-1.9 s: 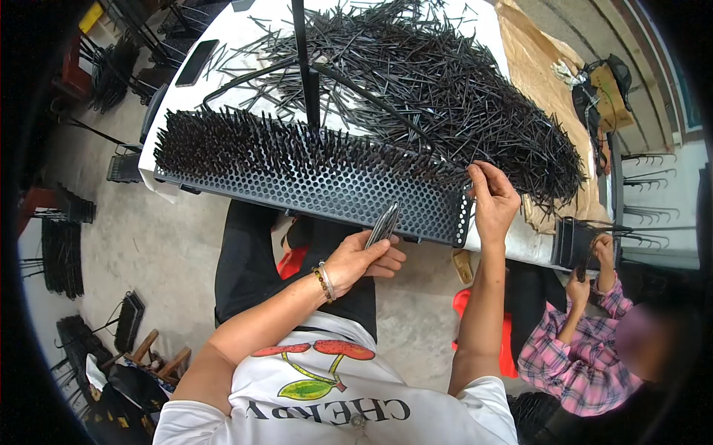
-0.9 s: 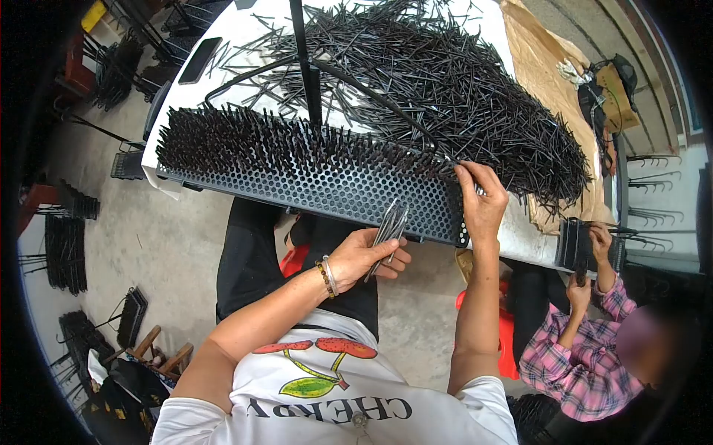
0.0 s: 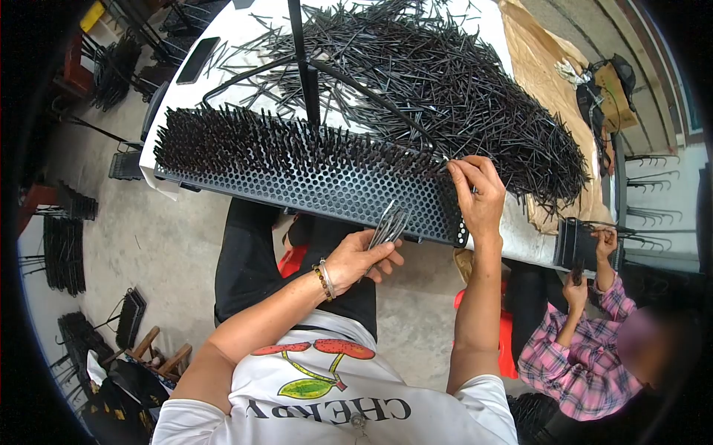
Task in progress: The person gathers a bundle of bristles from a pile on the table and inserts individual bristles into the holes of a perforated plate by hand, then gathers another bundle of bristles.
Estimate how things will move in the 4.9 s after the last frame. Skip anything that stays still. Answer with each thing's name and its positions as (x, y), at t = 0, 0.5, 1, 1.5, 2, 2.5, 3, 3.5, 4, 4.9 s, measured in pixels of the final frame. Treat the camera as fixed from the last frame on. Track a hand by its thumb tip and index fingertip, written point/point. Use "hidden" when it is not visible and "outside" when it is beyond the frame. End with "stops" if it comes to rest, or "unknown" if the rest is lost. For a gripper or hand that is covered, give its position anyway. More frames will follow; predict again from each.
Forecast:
right hand: (455, 166)/(458, 161) (458, 163)/(460, 157) (462, 163)/(463, 158) (460, 165)/(461, 160) (461, 169)/(464, 164) (459, 174)/(465, 167) (431, 209)/(429, 215) (490, 169)/(486, 164) (481, 170)/(482, 165) (468, 181)/(470, 176)

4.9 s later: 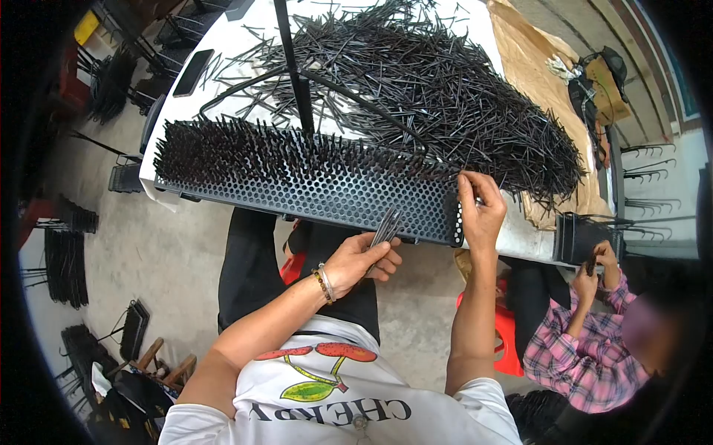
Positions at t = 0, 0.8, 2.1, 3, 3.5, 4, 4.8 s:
right hand: (461, 180)/(462, 176) (493, 185)/(490, 182) (477, 182)/(478, 177) (473, 179)/(476, 178) (410, 216)/(406, 215) (467, 169)/(461, 167) (471, 158)/(468, 158)

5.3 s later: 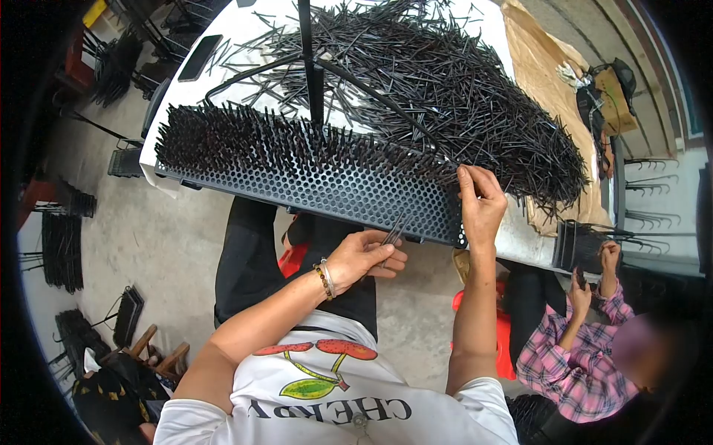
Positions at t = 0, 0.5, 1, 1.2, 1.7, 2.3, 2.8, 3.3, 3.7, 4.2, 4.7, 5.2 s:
right hand: (464, 171)/(464, 169) (457, 173)/(460, 168) (412, 224)/(408, 220) (427, 216)/(421, 214) (395, 270)/(403, 254) (486, 187)/(483, 185) (484, 180)/(488, 178) (473, 181)/(477, 174) stops

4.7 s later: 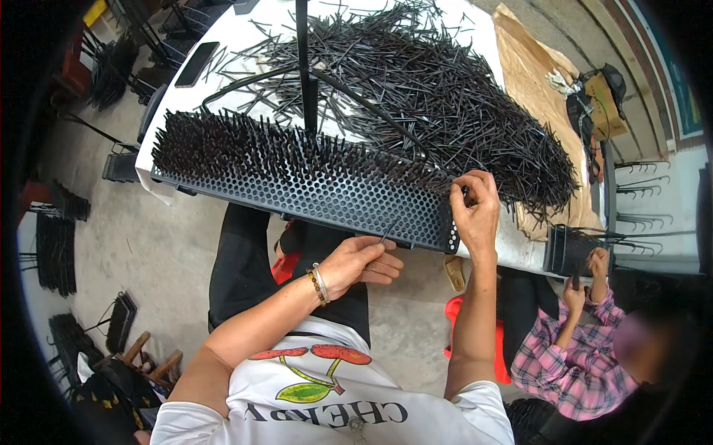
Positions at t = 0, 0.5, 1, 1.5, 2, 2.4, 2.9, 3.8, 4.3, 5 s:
bundle of black bristles: hidden hidden hidden hidden hidden hidden hidden (311, 68) (308, 70) (283, 56)
left hand: (382, 244)/(394, 248) (384, 245)/(395, 251) (380, 244)/(393, 249) (392, 252)/(399, 249) (326, 206)/(336, 198) (217, 57)/(226, 55) (318, 44)/(294, 42) (308, 101)/(314, 49) (298, 98)/(307, 70) (292, 53)/(286, 55)
right hand: (458, 188)/(459, 183) (460, 187)/(462, 182) (447, 199)/(449, 192) (496, 199)/(494, 191) (489, 195)/(490, 188) (472, 191)/(475, 183) (474, 195)/(477, 181) (472, 190)/(474, 180) (470, 190)/(476, 177) (473, 194)/(478, 182)

